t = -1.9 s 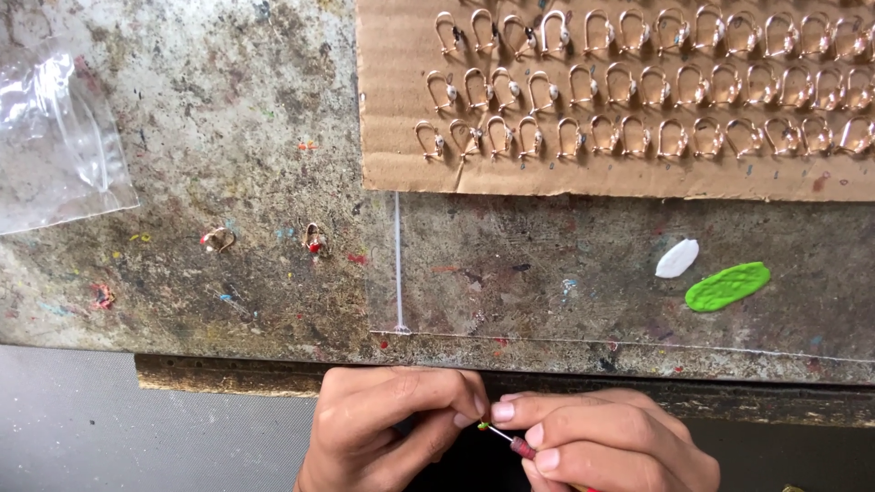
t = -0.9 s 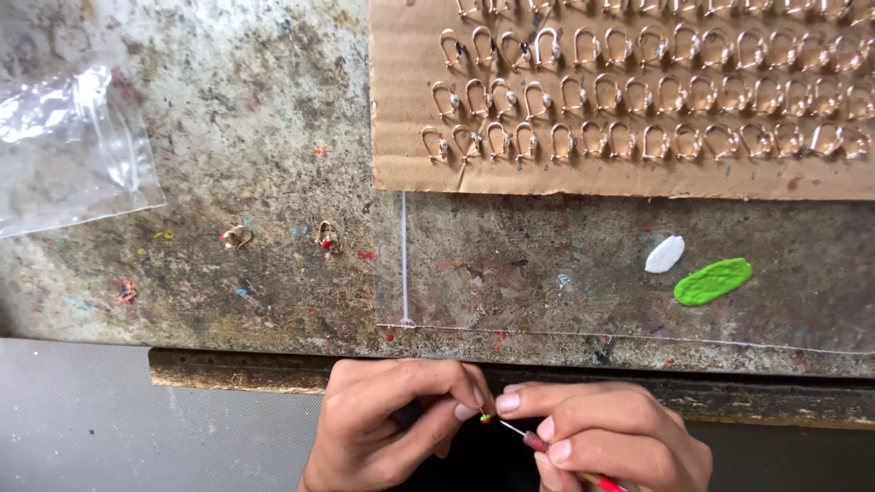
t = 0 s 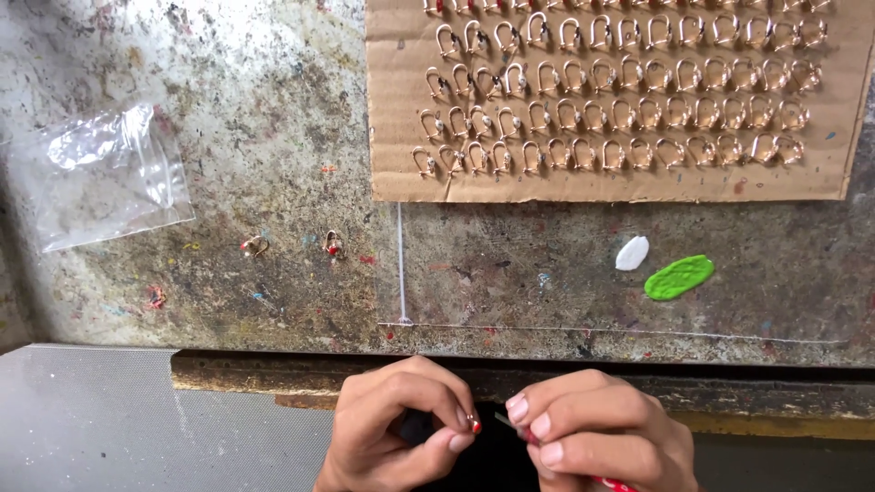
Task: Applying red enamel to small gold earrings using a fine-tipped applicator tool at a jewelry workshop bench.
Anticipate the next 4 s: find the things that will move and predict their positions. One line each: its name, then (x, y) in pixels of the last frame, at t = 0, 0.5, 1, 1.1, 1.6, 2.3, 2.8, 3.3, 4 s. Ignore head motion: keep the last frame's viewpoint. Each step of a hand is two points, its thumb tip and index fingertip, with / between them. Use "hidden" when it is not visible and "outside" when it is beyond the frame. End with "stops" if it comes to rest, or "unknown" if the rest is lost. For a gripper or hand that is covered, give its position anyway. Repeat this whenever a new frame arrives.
small gold earring with red and green enamel: (474, 424) (484, 430) (483, 420) (482, 419) (481, 415) (481, 415) (479, 415) (481, 418) (490, 449)
red-handled needle-tip applicator: (561, 454) (553, 465) (547, 451) (543, 448) (532, 437) (529, 436) (526, 437) (530, 450) (556, 459)
left hand: (473, 430)/(463, 417) (474, 425)/(474, 423) (472, 409)/(476, 408) (473, 411)/(475, 407) (473, 410)/(473, 401) (472, 409)/(472, 400) (470, 408)/(470, 401) (467, 411)/(469, 406) (473, 451)/(476, 440)
right hand: (532, 455)/(546, 451) (522, 467)/(550, 462) (521, 453)/(546, 448) (518, 451)/(544, 449) (520, 446)/(539, 442) (518, 445)/(534, 443) (520, 447)/(535, 443) (539, 464)/(548, 456) (510, 427)/(499, 422)

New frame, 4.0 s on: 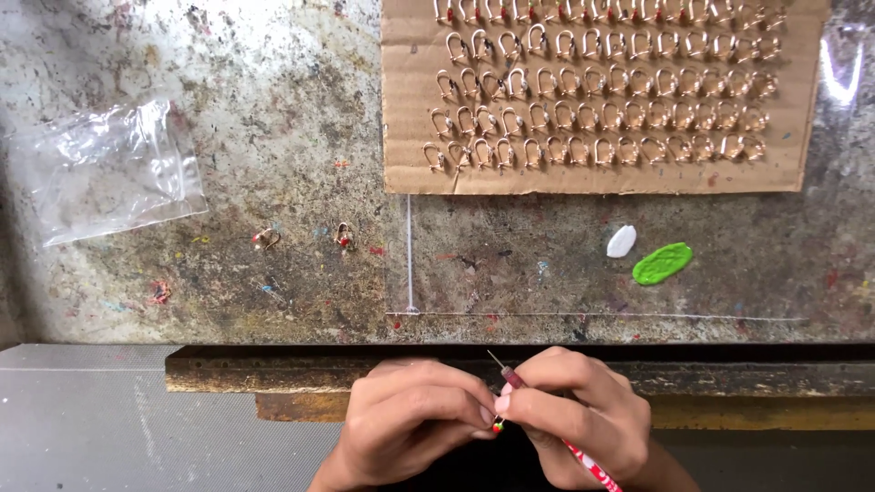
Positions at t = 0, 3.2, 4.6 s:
small gold earring with red and green enamel: (498, 425) (464, 402) (475, 382)
red-handled needle-tip applicator: (558, 433) outside (697, 438)
left hand: (483, 427)/(483, 418) (456, 401)/(458, 396) (462, 373)/(459, 371)
right hand: (514, 406)/(503, 402) outside (612, 423)/(604, 410)

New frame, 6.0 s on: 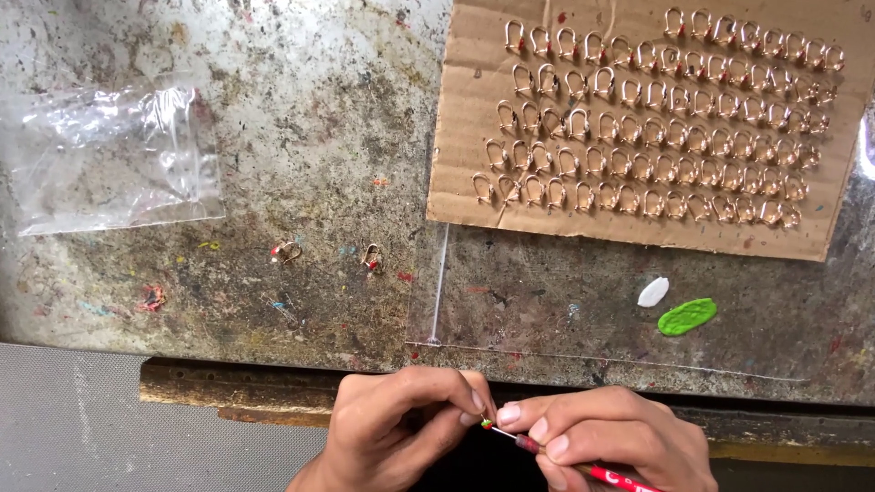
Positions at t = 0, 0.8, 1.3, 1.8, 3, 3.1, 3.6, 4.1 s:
small gold earring with red and green enamel: (487, 422) (487, 423) (486, 423) (494, 427) (494, 396) stops
red-handled needle-tip applicator: (581, 466) (582, 465) (581, 464) (711, 466) (784, 485) (579, 428) (564, 438) (555, 435)
left hand: (474, 409)/(472, 403) (473, 408)/(473, 403) (473, 407)/(473, 402) (478, 407)/(478, 417) (500, 399)/(476, 402) stops
right hand: (539, 465)/(550, 449) (542, 457)/(552, 448) (539, 459)/(550, 447) (650, 427)/(664, 418) (702, 456)/(679, 433) (621, 483)/(602, 472) (537, 429)/(553, 435) (538, 437)/(548, 434)

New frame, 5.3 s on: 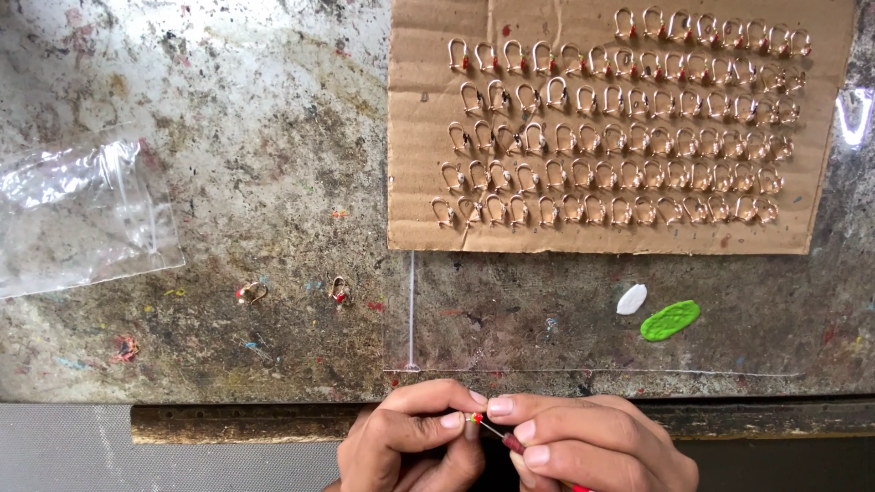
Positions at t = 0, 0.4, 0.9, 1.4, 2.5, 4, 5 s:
small gold earring with red and green enamel: (474, 418) (474, 419) (476, 418) (489, 444) (478, 446) (478, 434) (477, 443)
red-handled needle-tip applicator: (533, 458) (524, 456) (538, 456) (775, 385) (528, 478) (525, 461) (522, 467)
left hand: (481, 423)/(452, 432) (478, 423)/(451, 433) (478, 422)/(455, 429) (475, 430)/(482, 450) (463, 432)/(463, 432) (465, 421)/(461, 421) (457, 427)/(460, 428)
right hand: (520, 467)/(531, 463) (515, 471)/(531, 461) (530, 471)/(554, 467) (687, 327)/(710, 334) (522, 483)/outside (508, 469)/(533, 469) (533, 484)/(535, 479)

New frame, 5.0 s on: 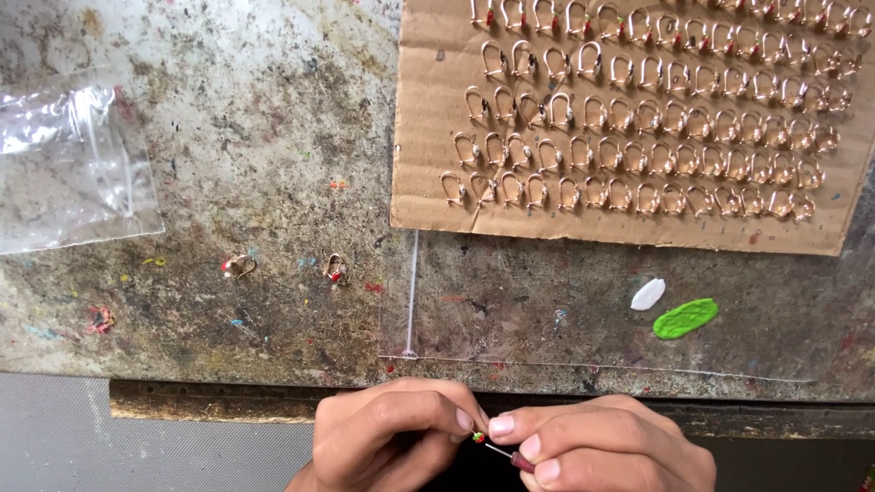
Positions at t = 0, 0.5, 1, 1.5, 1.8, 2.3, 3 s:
small gold earring with red and green enamel: (479, 436) (476, 436) (478, 438) (491, 473) outside (662, 13) hidden
red-handled needle-tip applicator: (526, 465) (522, 463) (529, 468) outside outside outside (647, 426)
left hand: (458, 418)/(461, 419) (456, 410)/(459, 419) (459, 418)/(460, 421) (467, 466)/(478, 458) outside outside outside
right hand: (539, 484)/(540, 477) (529, 482)/(533, 476) (519, 475)/(545, 477) outside outside (688, 465)/(715, 486) (640, 456)/(661, 436)

